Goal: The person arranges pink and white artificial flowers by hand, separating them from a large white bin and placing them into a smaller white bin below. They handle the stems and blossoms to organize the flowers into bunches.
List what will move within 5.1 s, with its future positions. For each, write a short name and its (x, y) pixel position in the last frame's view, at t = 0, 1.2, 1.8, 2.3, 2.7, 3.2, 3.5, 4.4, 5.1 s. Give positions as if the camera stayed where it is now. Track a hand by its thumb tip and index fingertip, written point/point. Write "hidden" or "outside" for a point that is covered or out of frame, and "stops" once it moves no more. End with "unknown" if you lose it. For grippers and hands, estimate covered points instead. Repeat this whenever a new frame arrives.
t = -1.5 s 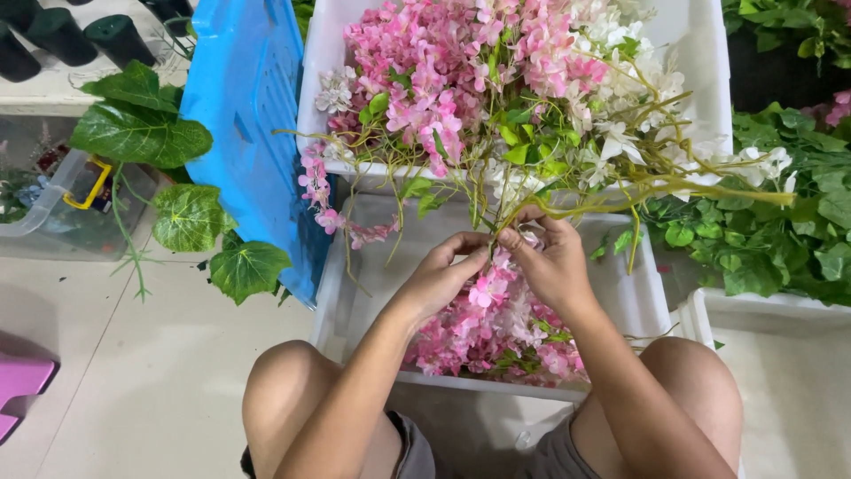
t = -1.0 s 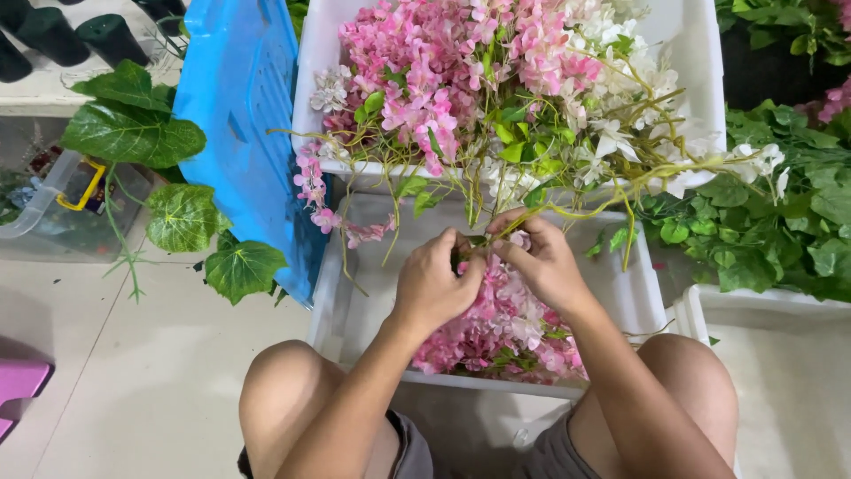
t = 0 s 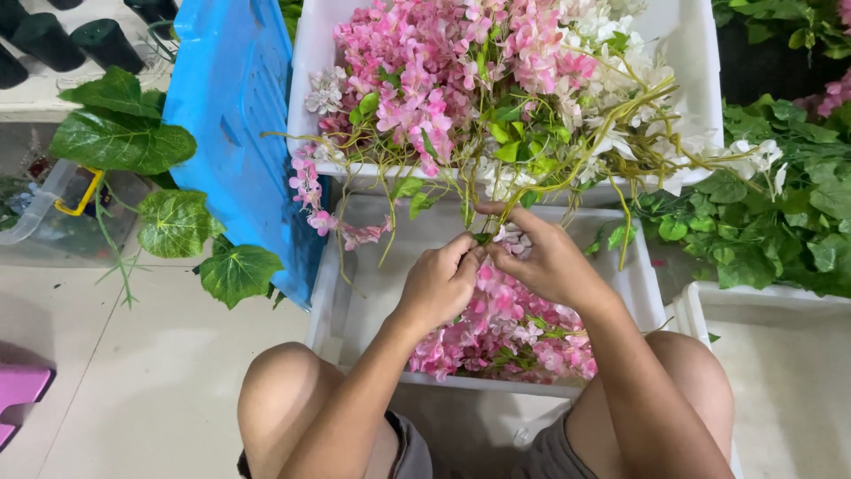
pink artificial flower garland with green leaves: (492, 293) (480, 349) (467, 353) (447, 338) (401, 300) (368, 257) (404, 234) (425, 185) (398, 173)
left hand: (475, 257)/(476, 268) (492, 255)/(503, 259) (511, 262)/(514, 302) (507, 260)/(518, 285) (476, 241)/(474, 250) (462, 257)/(462, 233) (412, 238)/(383, 166) (450, 219)/(442, 215) (387, 185)/(370, 177)
right hand: (491, 253)/(481, 209) (529, 205)/(505, 205) (549, 196)/(527, 206) (541, 199)/(515, 201) (521, 226)/(497, 207) (487, 253)/(485, 250) (494, 251)/(490, 240) (512, 260)/(516, 250) (462, 282)/(468, 283)

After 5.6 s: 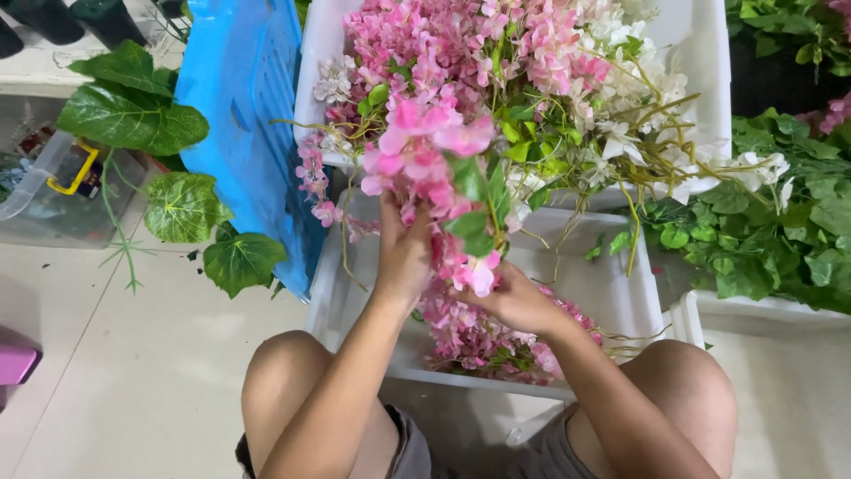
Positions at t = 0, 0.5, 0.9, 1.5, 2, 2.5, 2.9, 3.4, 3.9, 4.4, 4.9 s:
pink artificial flower garland with green leaves: (432, 173) (429, 173) (432, 193) (489, 284) (491, 287) (497, 295) (508, 310) (526, 319) (526, 312) (526, 320) (529, 273)
left hand: (434, 200)/(408, 168) (404, 188)/(393, 179) (420, 206)/(366, 168) (493, 304)/(494, 244) (487, 306)/(489, 274) (475, 303)/(487, 286) (500, 335)/(501, 288) (506, 339)/(496, 303) (522, 341)/(507, 317) (507, 350)/(501, 310) (536, 263)/(525, 213)
right hand: (461, 299)/(457, 279) (493, 283)/(501, 286) (514, 283)/(516, 274) (531, 297)/(517, 275) (534, 300)/(514, 280) (528, 312)/(523, 284) (525, 331)/(530, 297) (569, 322)/(558, 311) (526, 351)/(533, 324) (521, 358)/(548, 311) (539, 268)/(541, 213)

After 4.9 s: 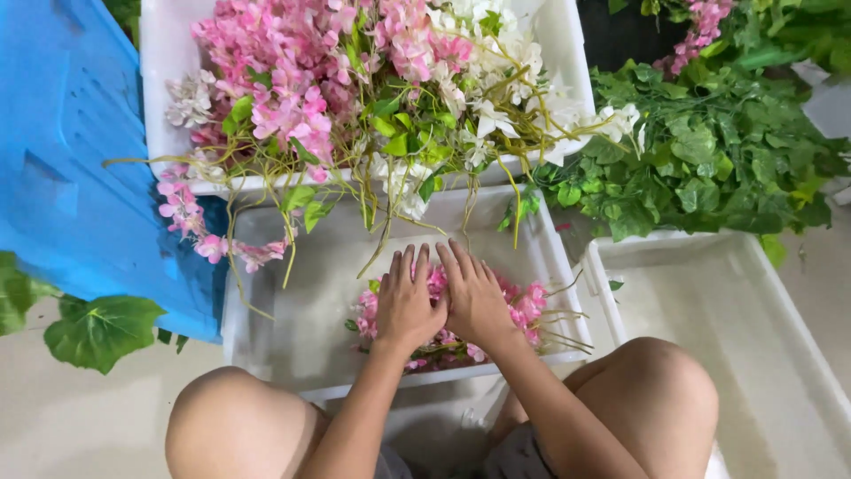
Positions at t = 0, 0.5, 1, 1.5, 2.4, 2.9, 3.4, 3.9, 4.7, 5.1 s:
pale pink artificial flower garland: hidden hidden hidden hidden (359, 49) (368, 63) (392, 43) (342, 51) (229, 41) (239, 67)
left hand: (444, 292)/(426, 248) (412, 230)/(379, 180) (386, 208)/(365, 176) (380, 187)/(380, 162) (340, 164)/(342, 158) (365, 185)/(361, 170) (366, 211)/(365, 162) (366, 187)/(368, 176) (300, 186)/(308, 156) (320, 195)/(320, 167)
right hand: (450, 296)/(439, 245) (407, 243)/(417, 168) (391, 217)/(380, 168) (388, 236)/(380, 177) (391, 194)/(388, 190) (365, 214)/(377, 214) (429, 185)/(430, 178) (405, 191)/(404, 178) (349, 290)/(356, 266) (366, 263)/(365, 259)

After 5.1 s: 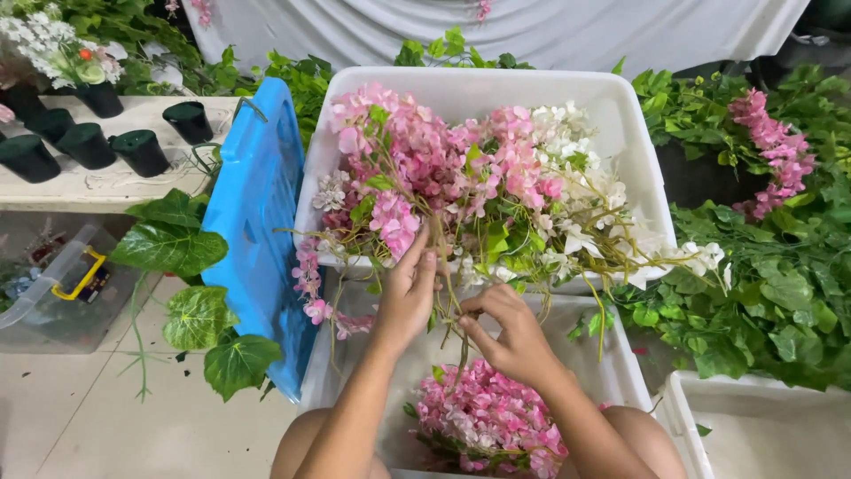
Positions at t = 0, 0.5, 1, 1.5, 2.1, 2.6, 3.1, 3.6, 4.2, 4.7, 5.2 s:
pale pink artificial flower garland: (388, 146) (429, 135) (459, 156) (443, 154) (393, 163) (443, 95) (499, 144) (414, 182) (492, 190) (415, 222) (478, 252)
left hand: (431, 253)/(431, 228) (475, 288)/(481, 271) (473, 300)/(481, 276) (449, 288)/(439, 266) (434, 274)/(422, 251) (476, 290)/(475, 268) (493, 310)/(486, 298) (443, 272)/(453, 262) (498, 321)/(518, 331) (427, 267)/(435, 277) (508, 335)/(500, 359)
right hand: (461, 320)/(459, 315) (493, 286)/(483, 283) (498, 276)/(497, 285) (522, 276)/(508, 274) (479, 302)/(484, 301) (520, 270)/(528, 254) (492, 294)/(493, 282) (454, 396)/(456, 362) (490, 315)/(503, 285) (460, 392)/(450, 347) (511, 288)/(504, 284)

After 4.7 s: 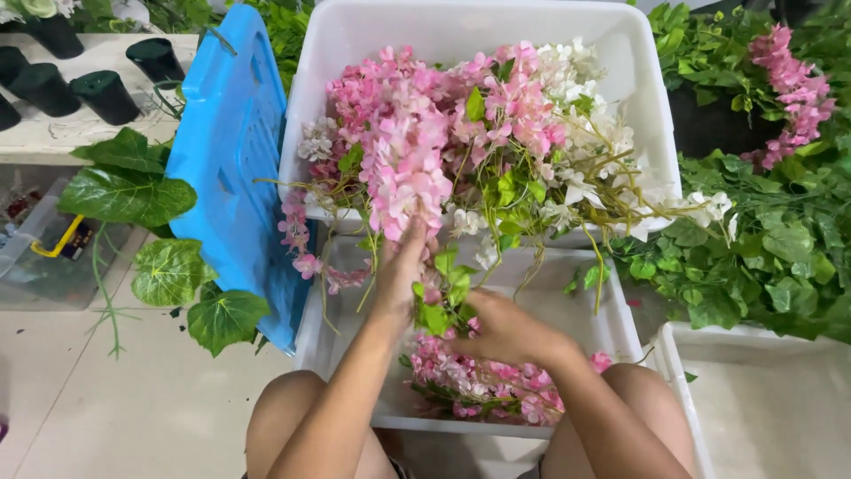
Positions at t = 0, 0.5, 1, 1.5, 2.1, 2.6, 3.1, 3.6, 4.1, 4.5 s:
pale pink artificial flower garland: (407, 173) (475, 205) (436, 234) (498, 247) (526, 260) (443, 260) (437, 266) (472, 220) (457, 250) (474, 264)
left hand: (420, 221)/(429, 232) (504, 291)/(495, 316) (428, 236)/(429, 242) (493, 309)/(500, 283) (417, 239)/(393, 227) (440, 190)/(425, 200) (382, 197)/(388, 196) (465, 232)/(468, 240) (448, 235)/(441, 242) (477, 264)/(474, 256)
right hand: (454, 349)/(444, 304) (508, 244)/(501, 239) (467, 349)/(453, 334) (494, 240)/(493, 234) (530, 235)/(534, 221) (461, 316)/(446, 279) (518, 234)/(509, 216) (524, 229)/(531, 210) (483, 256)/(478, 229) (468, 193)/(472, 182)

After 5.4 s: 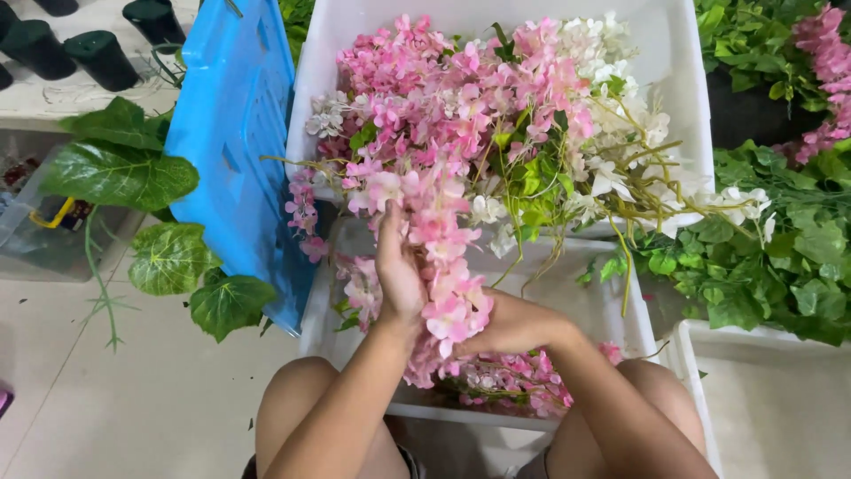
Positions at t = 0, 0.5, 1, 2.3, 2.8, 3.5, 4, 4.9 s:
pale pink artificial flower garland: (444, 259) (512, 261) (506, 267) (480, 297) (489, 243) (452, 258) (516, 202) (430, 249)
left hand: (382, 198)/(415, 219) (536, 320)/(491, 232) (493, 296)/(492, 255) (513, 286)/(480, 217) (472, 275)/(442, 202) (449, 245)/(445, 204) (494, 264)/(437, 183) (362, 225)/(350, 199)
right hand: (459, 365)/(442, 312) (497, 264)/(501, 237) (525, 231)/(511, 236) (483, 258)/(485, 226) (505, 252)/(500, 248) (443, 335)/(426, 316) (473, 296)/(464, 283) (411, 358)/(425, 361)

